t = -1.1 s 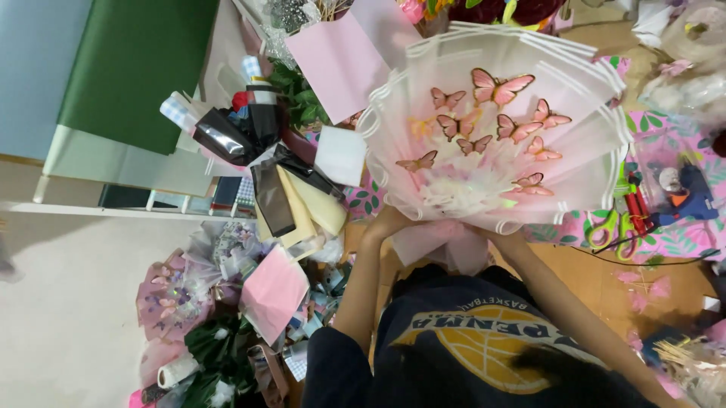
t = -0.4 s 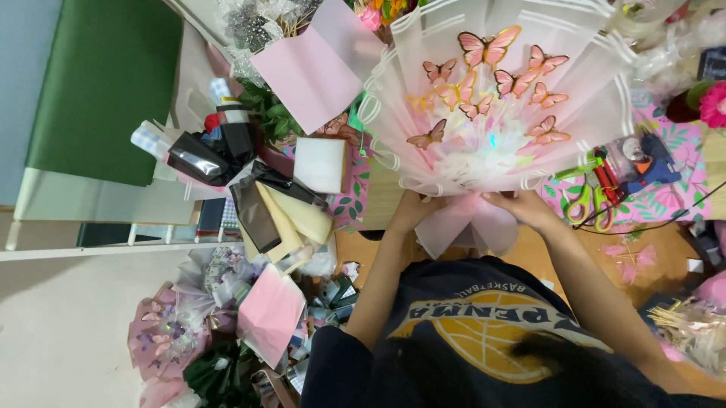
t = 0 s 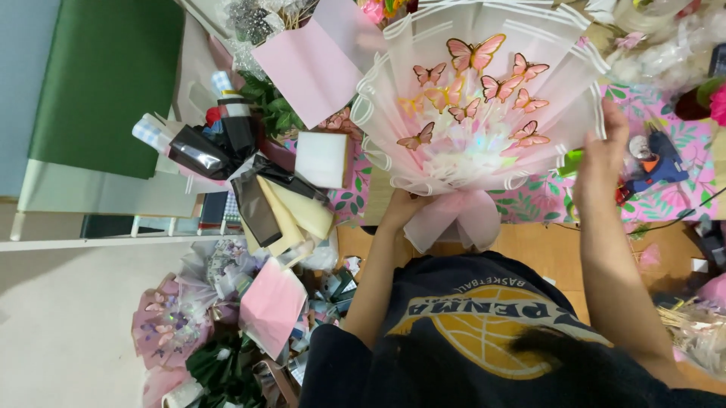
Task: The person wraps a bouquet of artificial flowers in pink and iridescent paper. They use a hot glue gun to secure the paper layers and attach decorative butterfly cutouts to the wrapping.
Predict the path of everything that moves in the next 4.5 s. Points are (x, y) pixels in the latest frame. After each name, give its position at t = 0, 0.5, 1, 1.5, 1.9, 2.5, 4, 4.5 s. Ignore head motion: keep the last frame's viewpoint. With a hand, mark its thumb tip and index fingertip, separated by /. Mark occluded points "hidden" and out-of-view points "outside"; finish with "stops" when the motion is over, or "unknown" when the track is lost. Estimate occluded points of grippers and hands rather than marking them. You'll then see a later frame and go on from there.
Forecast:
pink-wrapped butterfly bouquet: (474, 125) (467, 131) (435, 123) (468, 141) (456, 137) (410, 130) (438, 137) (450, 139)
roll of pink ribbon: hidden hidden hidden hidden hidden hidden outside (534, 121)
left hand: (438, 193)/(428, 167) (435, 199)/(430, 176) (424, 193)/(417, 170) (435, 205)/(428, 181) (430, 203)/(427, 179) (413, 192)/(400, 174) (456, 175)/(436, 170) (430, 186)/(409, 190)
right hand: (584, 134)/(593, 109) (562, 108)/(568, 117) (567, 135)/(571, 132) (502, 146)/(494, 143) (448, 130)/(448, 109) (569, 47)/(565, 42) outside (549, 130)/(545, 115)

